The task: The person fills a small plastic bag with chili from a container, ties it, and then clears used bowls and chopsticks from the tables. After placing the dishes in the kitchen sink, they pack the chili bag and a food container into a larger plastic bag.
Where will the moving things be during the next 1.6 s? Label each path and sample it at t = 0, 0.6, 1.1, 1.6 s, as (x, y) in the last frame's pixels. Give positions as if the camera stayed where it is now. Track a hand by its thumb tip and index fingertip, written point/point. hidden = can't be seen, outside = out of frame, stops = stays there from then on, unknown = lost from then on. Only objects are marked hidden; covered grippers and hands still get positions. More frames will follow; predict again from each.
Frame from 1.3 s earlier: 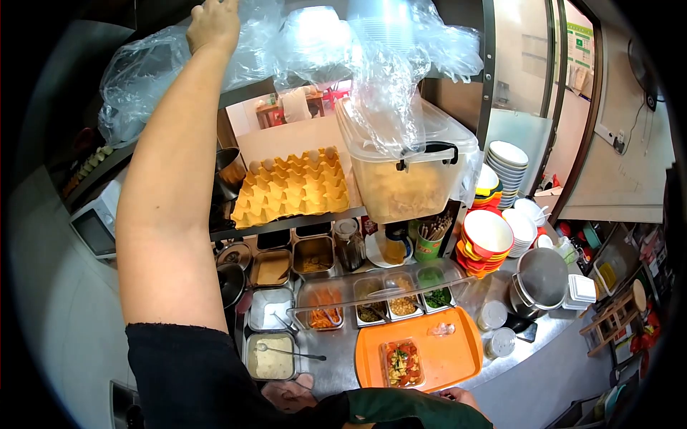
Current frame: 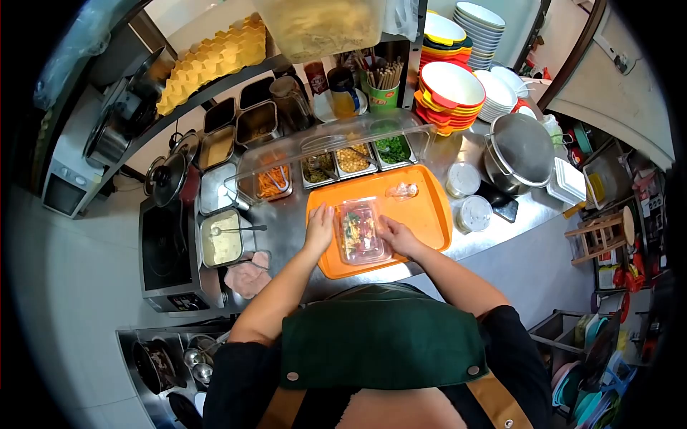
left hand: (331, 212)/(323, 203) (340, 217)/(339, 218) (343, 222)/(344, 223) (365, 203)/(365, 209)
right hand: (379, 232)/(380, 217) (383, 226)/(385, 212) (364, 267)/(380, 219) (372, 263)/(396, 218)

